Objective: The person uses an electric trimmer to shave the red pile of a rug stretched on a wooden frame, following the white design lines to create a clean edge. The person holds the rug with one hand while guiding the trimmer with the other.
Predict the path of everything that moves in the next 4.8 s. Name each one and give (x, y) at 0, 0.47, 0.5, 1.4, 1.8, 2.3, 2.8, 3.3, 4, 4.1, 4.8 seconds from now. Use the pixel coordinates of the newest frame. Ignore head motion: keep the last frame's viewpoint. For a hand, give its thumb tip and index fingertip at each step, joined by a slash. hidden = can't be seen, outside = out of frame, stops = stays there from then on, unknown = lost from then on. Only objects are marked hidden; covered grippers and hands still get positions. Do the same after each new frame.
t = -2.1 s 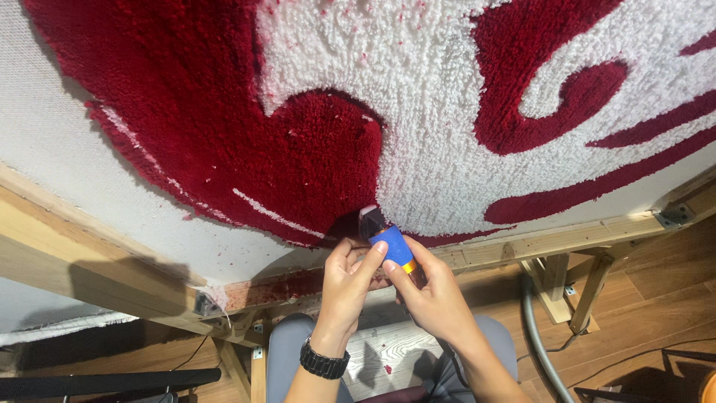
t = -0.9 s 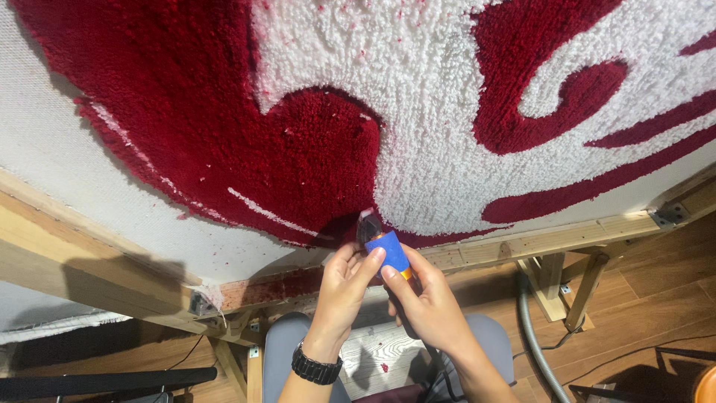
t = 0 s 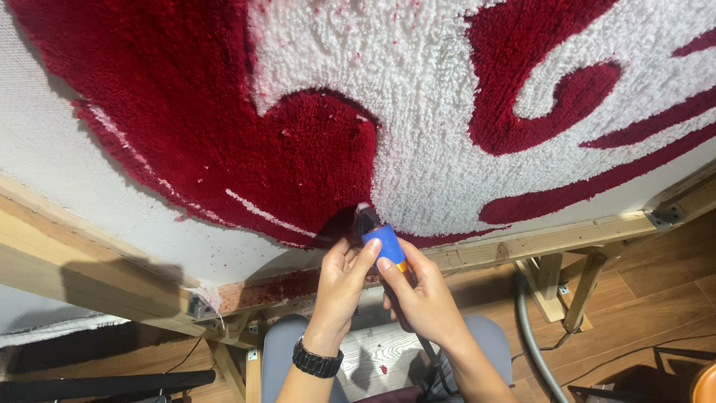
left hand: (376, 242)/(378, 238) (375, 239)/(375, 234) (375, 239)/(375, 233) (373, 240)/(373, 237) (373, 238)/(374, 235) (373, 242)/(372, 238) (373, 244)/(373, 242) (371, 235)/(369, 228) (369, 232)/(353, 221) (370, 237)/(364, 232) (367, 236)/(351, 223)

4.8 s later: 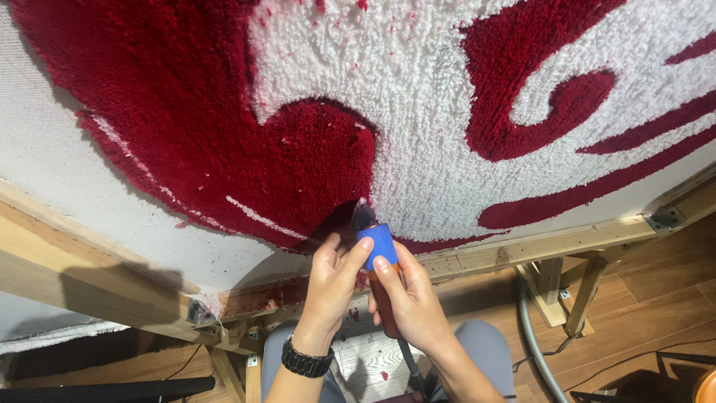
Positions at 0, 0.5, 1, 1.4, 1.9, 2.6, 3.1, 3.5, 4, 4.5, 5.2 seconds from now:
left hand: (367, 241)/(351, 228) (369, 247)/(367, 248) (369, 242)/(366, 245) (367, 245)/(366, 247) (366, 243)/(357, 248) (368, 246)/(360, 251) (368, 242)/(365, 241) (370, 244)/(366, 247) (368, 240)/(366, 241) (366, 241)/(360, 240) (367, 233)/(354, 224)

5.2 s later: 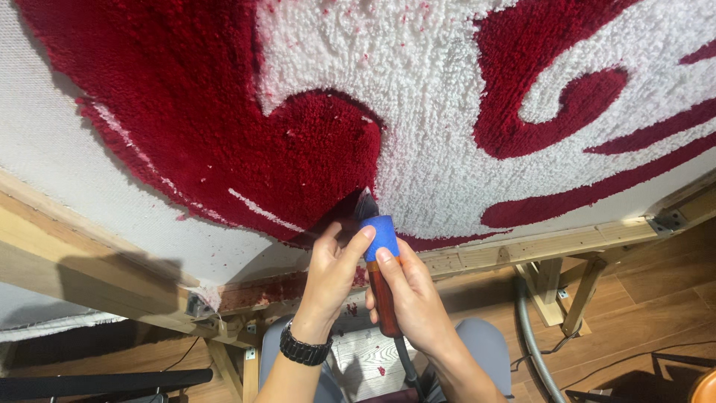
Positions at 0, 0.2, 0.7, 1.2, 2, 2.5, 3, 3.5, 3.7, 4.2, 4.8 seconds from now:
electric trimmer with blue grip: (381, 255) (383, 253) (387, 252) (385, 249) (379, 258) (379, 254) (380, 271) (383, 264) (384, 261) stops
left hand: (369, 229)/(356, 220) (369, 227)/(342, 218) (371, 227)/(365, 239) (366, 226)/(349, 216) (363, 231)/(357, 238) (360, 227)/(344, 220) (359, 246)/(357, 256) (364, 238)/(365, 244) (364, 236)/(359, 246) stops
right hand: (381, 251)/(365, 250) (381, 248)/(370, 256) (389, 247)/(377, 253) (386, 245)/(372, 251) (381, 255)/(367, 263) (382, 250)/(368, 258) (378, 270)/(366, 259) (381, 262)/(371, 243) (382, 260)/(371, 242) stops

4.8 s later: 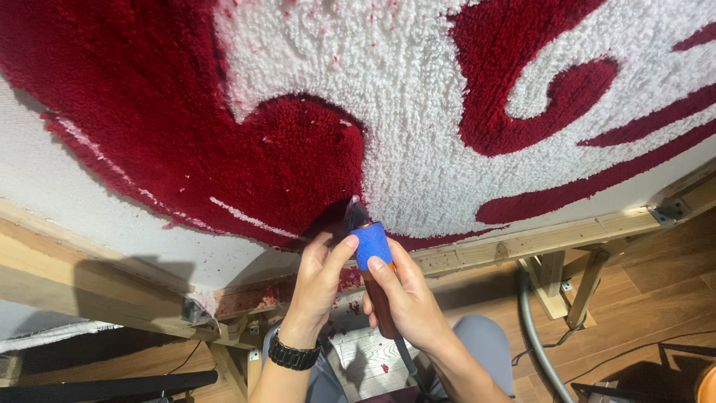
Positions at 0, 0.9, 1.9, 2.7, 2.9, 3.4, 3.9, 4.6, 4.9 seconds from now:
electric trimmer with blue grip: (374, 261) (374, 259) (420, 272) (413, 285) (407, 284) (386, 279) (375, 276) (377, 268) (377, 265)
left hand: (352, 237)/(347, 246) (356, 236)/(357, 241) (385, 243)/(379, 237) (363, 225)/(362, 218) (372, 241)/(366, 244) (366, 244)/(374, 246) (364, 254)/(372, 256) (376, 243)/(378, 249) (377, 238)/(374, 249)
right hand: (371, 260)/(359, 247) (372, 258)/(359, 244) (428, 264)/(410, 265) (402, 276)/(413, 263) (404, 272)/(396, 266) (383, 268)/(374, 254) (368, 262)/(356, 258) (384, 243)/(370, 265) (384, 239)/(371, 263)

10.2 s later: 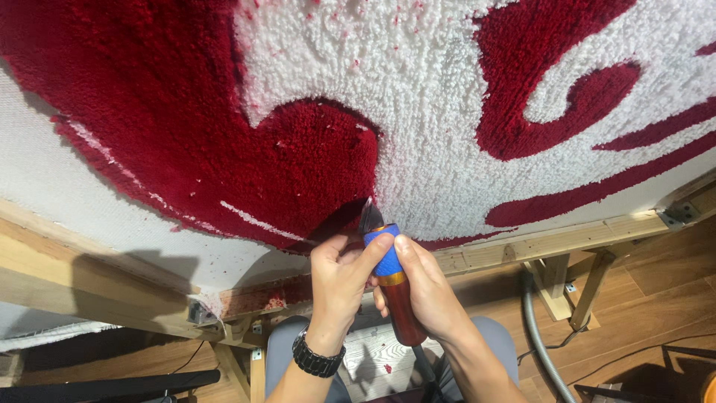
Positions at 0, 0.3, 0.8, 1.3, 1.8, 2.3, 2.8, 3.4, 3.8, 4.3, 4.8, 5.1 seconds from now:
electric trimmer with blue grip: (387, 268) (387, 279) (382, 281) (373, 284) (373, 297) (382, 301) stops
left hand: (387, 238)/(383, 245) (379, 246)/(382, 256) (356, 240)/(385, 243) (344, 241)/(388, 237) (344, 251)/(397, 253) (361, 254)/(406, 257) (363, 255)/(406, 263) (379, 266)/(407, 265) (370, 259)/(407, 261) (375, 262)/(409, 262) (365, 258)/(408, 261) (366, 258)/(410, 261)
right hand: (400, 239)/(378, 262) (397, 262)/(367, 262) (409, 307)/(374, 255) (397, 319)/(359, 267) (403, 247)/(397, 225) (431, 203)/(418, 212) (406, 234)/(401, 228) (415, 232)/(413, 240) (415, 228)/(408, 228) (414, 234)/(409, 236) (420, 230)/(418, 222) (414, 235)/(417, 224)

